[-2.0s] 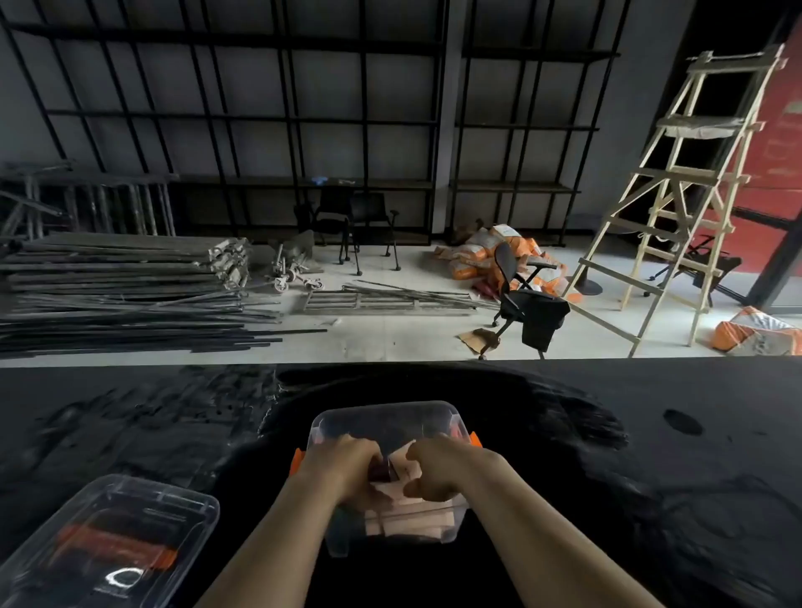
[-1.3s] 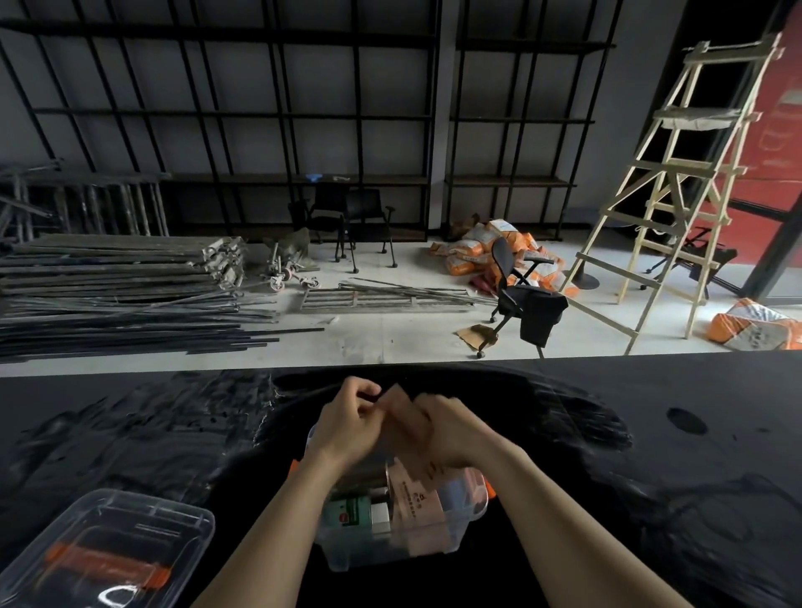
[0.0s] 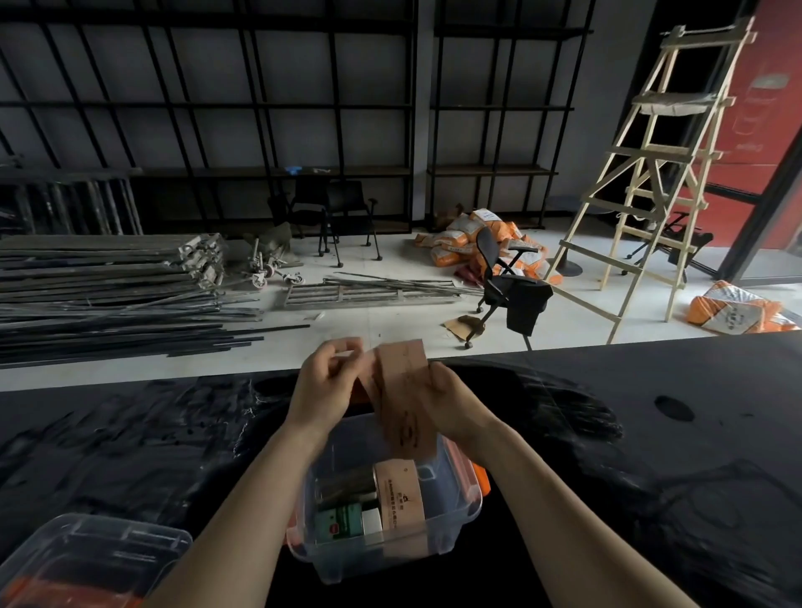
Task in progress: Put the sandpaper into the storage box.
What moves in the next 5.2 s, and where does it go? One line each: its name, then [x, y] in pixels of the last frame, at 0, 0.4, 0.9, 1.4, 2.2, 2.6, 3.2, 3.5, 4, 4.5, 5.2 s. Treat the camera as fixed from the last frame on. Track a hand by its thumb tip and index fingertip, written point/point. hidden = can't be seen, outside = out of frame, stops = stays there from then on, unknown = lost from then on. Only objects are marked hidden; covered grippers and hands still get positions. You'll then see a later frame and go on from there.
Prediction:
stack of brown sandpaper sheets: [405, 399] [447, 395] [426, 399] [387, 389] [342, 372] [359, 380] [353, 372] [352, 376] [366, 377] [387, 410] [422, 488]
left hand: [358, 352]/[364, 348] [410, 481]/[431, 477] [405, 415]/[416, 410] [335, 347]/[322, 332] [332, 340]/[316, 333] [344, 336]/[341, 338] [315, 330]/[300, 341] [344, 338]/[346, 346] [364, 356]/[355, 358] [382, 395]/[374, 367] [403, 458]/[378, 447]
right hand: [416, 385]/[412, 400] [460, 383]/[453, 360] [441, 384]/[428, 381] [399, 377]/[386, 366] [367, 385]/[371, 366] [377, 396]/[379, 379] [363, 386]/[370, 373] [361, 387]/[365, 381] [364, 372]/[367, 371] [391, 404]/[394, 390] [450, 435]/[438, 396]

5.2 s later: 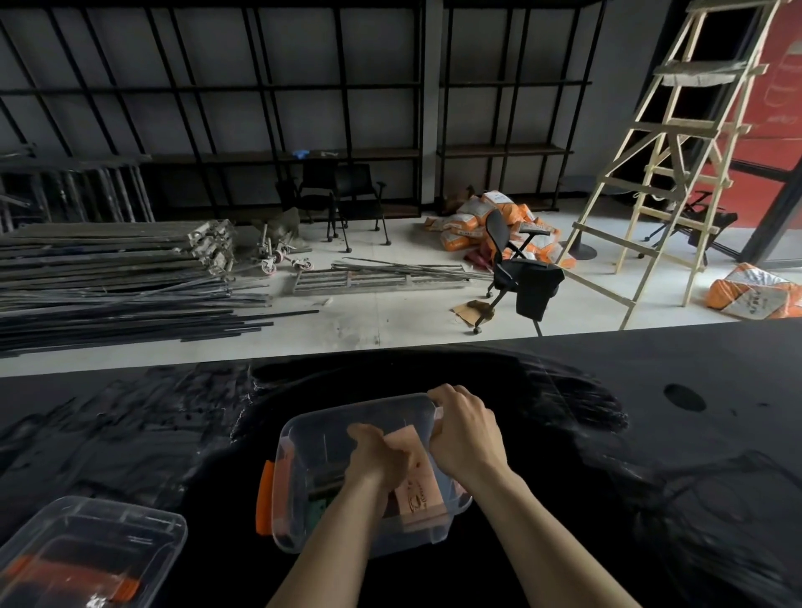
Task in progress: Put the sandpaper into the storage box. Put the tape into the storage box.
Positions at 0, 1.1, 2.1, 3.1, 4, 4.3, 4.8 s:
clear lid with orange handle: [83, 564] [83, 564] [83, 564] [83, 564] [83, 564] [83, 564] outside
dark jar with round metal lid: [326, 483] [326, 483] [359, 481] [314, 463] stops
left hand: [396, 447]/[372, 435] [413, 493]/[406, 467] [356, 460]/[378, 445] [292, 457]/[321, 441] [271, 453]/[272, 408] [29, 510]/[34, 493] outside
right hand: [443, 425]/[432, 384] [436, 433]/[430, 393] [411, 393]/[401, 393] [351, 509]/[350, 501] [277, 439]/[289, 441] [97, 502]/[112, 501] [92, 593]/[167, 543]

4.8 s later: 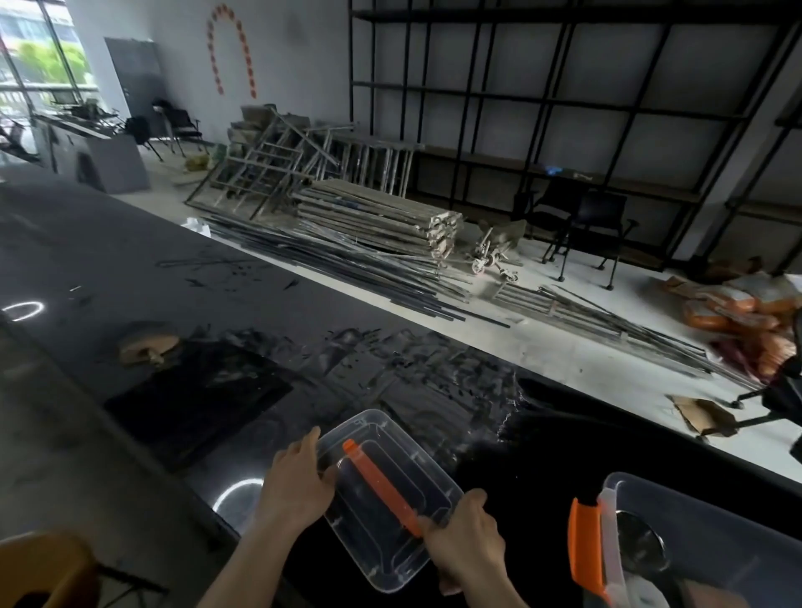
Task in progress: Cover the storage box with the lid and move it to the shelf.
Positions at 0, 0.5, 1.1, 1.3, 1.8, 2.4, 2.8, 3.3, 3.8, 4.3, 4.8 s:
stack of brown sandpaper sheets: [714, 597] [714, 597] [714, 597] [714, 597] [714, 597] [714, 597] [714, 597] [714, 597] outside hidden hidden
clear storage box with orange latches: [695, 558] [695, 558] [695, 558] [695, 558] [695, 558] [695, 558] [695, 558] [735, 597] outside hidden hidden
clear lid with orange handle: [382, 495] [419, 400] [706, 431] [739, 504] [741, 581] [733, 581] [723, 555] [735, 554] outside hidden hidden
green bottle with white cap: [643, 595] [643, 595] [643, 595] [643, 595] [643, 595] [643, 595] [643, 595] [643, 595] outside outside hidden
dark jar with round metal lid: [639, 543] [639, 543] [639, 543] [639, 543] [639, 543] [639, 543] [639, 543] [639, 543] [797, 534] outside hidden
left hand: [338, 460]/[312, 424] [341, 376]/[342, 374] [586, 386]/[586, 372] [642, 461]/[614, 435] [657, 528]/[632, 500] [647, 531]/[625, 535] [633, 492]/[618, 500] [689, 500]/[631, 478] outside/[741, 482] outside unknown
right hand: [411, 512]/[459, 507] [499, 412]/[499, 416] outside outside outside outside outside outside outside unknown

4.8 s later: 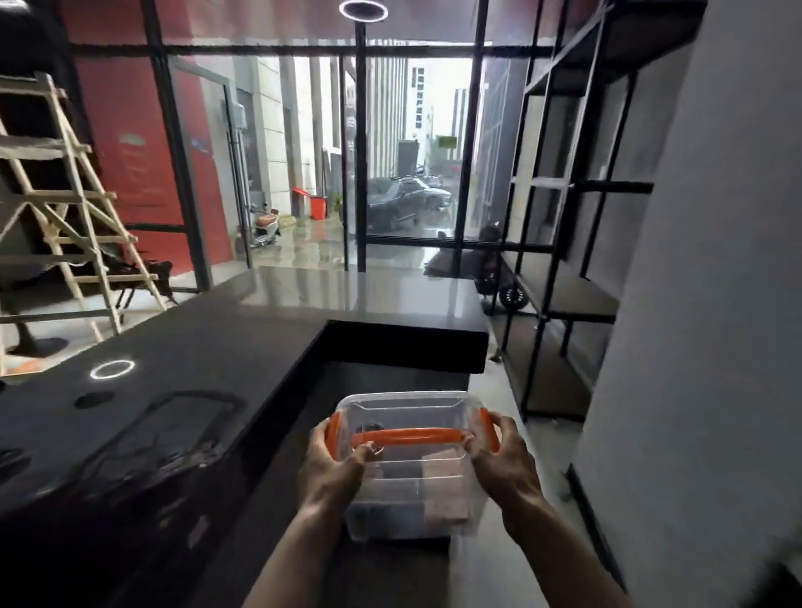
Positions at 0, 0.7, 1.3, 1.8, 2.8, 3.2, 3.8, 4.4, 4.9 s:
stack of brown sandpaper sheets: [446, 499] [654, 581] [575, 420] [559, 349] [499, 271] [493, 261] [534, 259] [556, 277] [552, 290]
clear storage box with orange latches: [411, 470] [629, 549] [557, 400] [548, 334] [492, 261] [488, 252] [528, 251] [553, 268] [549, 280]
clear lid with orange handle: [410, 438] [630, 520] [558, 383] [549, 323] [492, 256] [488, 248] [530, 244] [555, 260] [552, 275]
green bottle with white cap: [371, 514] [591, 574] [531, 415] [530, 345] [484, 267] [480, 257] [519, 255] [548, 274] [544, 287]
dark jar with round metal lid: [370, 445] [597, 515] [535, 378] [533, 319] [485, 252] [481, 244] [523, 243] [555, 263] [552, 277]
left hand: [372, 448]/[335, 422] [620, 517]/[554, 485] [539, 379]/[511, 364] [537, 320]/[514, 313] [486, 253]/[473, 255] [481, 246]/[471, 246] [523, 243]/[519, 241] [551, 257]/[556, 257] [548, 271]/[553, 273]
right hand: [461, 431]/[483, 412] [690, 528]/[706, 507] [594, 383]/[607, 377] [574, 320]/[585, 316] [505, 253]/[510, 252] [499, 246]/[504, 245] [539, 243]/[546, 244] [559, 259]/[567, 262] [555, 275]/[564, 279]

